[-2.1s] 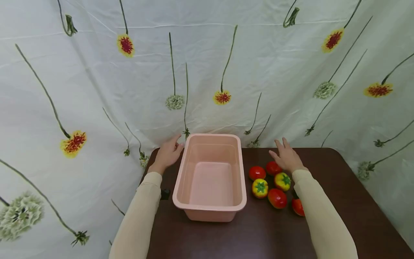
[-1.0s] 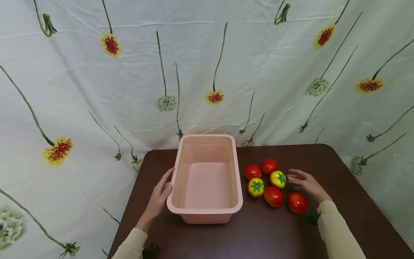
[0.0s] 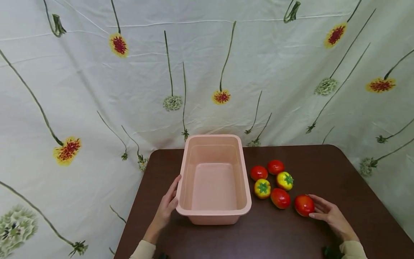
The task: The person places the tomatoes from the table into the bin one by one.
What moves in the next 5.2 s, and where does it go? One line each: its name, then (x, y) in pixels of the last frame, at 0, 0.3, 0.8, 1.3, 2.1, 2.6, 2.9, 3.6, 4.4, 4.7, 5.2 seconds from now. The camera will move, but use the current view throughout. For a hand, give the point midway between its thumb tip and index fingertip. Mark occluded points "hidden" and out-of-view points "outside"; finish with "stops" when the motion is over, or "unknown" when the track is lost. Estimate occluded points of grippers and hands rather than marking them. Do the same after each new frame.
red and yellow tomato: (304, 205) (303, 205) (304, 203) (304, 194) (285, 173) (268, 163) (263, 158) (248, 146) (232, 143) stops
right hand: (299, 202) (299, 202) (300, 201) (299, 191) (280, 172) (264, 161) (259, 156) (245, 144) (229, 142) stops

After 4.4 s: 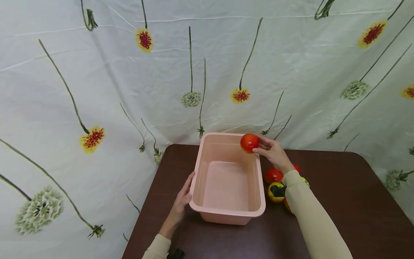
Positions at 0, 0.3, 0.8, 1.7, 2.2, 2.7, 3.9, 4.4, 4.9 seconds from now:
red and yellow tomato: (250, 143) (250, 143) (248, 141) (216, 199) stops
red and yellow tomato: (274, 176) (274, 176) (274, 176) (274, 176) (274, 176) (274, 176) (274, 176) (274, 173) (271, 159)
right hand: (245, 141) (245, 141) (243, 139) (244, 141) (251, 142) (260, 157) (266, 173) (267, 170) (263, 157)

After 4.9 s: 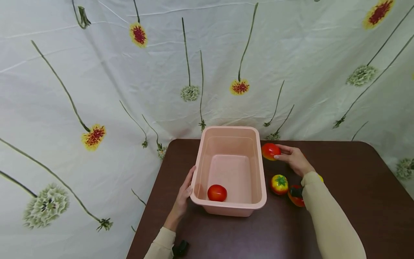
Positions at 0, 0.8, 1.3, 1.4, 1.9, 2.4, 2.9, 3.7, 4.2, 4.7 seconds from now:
red and yellow tomato: (271, 152) (268, 136) (256, 131) (254, 131) (250, 131) (250, 133) (223, 180) stops
right hand: (265, 150) (264, 134) (251, 129) (250, 129) (246, 129) (245, 130) (246, 131) (260, 134) (268, 151) (271, 172)

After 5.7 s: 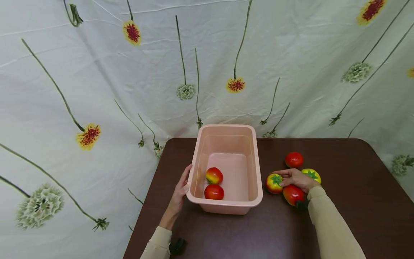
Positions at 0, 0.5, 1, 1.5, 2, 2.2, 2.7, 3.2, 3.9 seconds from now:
red and yellow tomato: (274, 183) (272, 176) (273, 158) (273, 147) (263, 139) (259, 139) (248, 136) (240, 138) (241, 195)
right hand: (267, 178) (267, 170) (267, 155) (268, 142) (257, 134) (254, 134) (244, 132) (238, 129) (256, 128)

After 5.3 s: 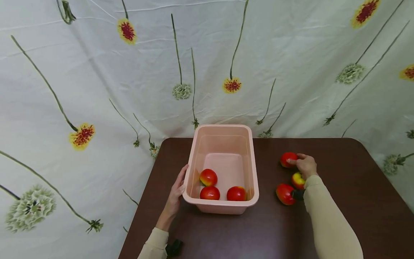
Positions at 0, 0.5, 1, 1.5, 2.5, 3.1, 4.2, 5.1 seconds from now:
red and yellow tomato: (289, 160) (289, 160) (289, 158) (284, 149) (269, 127) (252, 124) (237, 128) (221, 163)
right hand: (284, 156) (284, 156) (284, 154) (280, 145) (264, 123) (247, 120) (230, 125) (230, 127)

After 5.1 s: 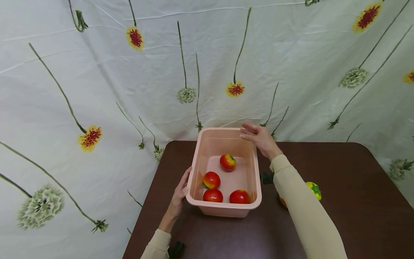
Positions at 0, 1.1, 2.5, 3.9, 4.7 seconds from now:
red and yellow tomato: (313, 191) (313, 191) (310, 191) (300, 158) (276, 140)
right hand: (233, 129) (248, 134) (303, 186) (295, 156) (271, 137)

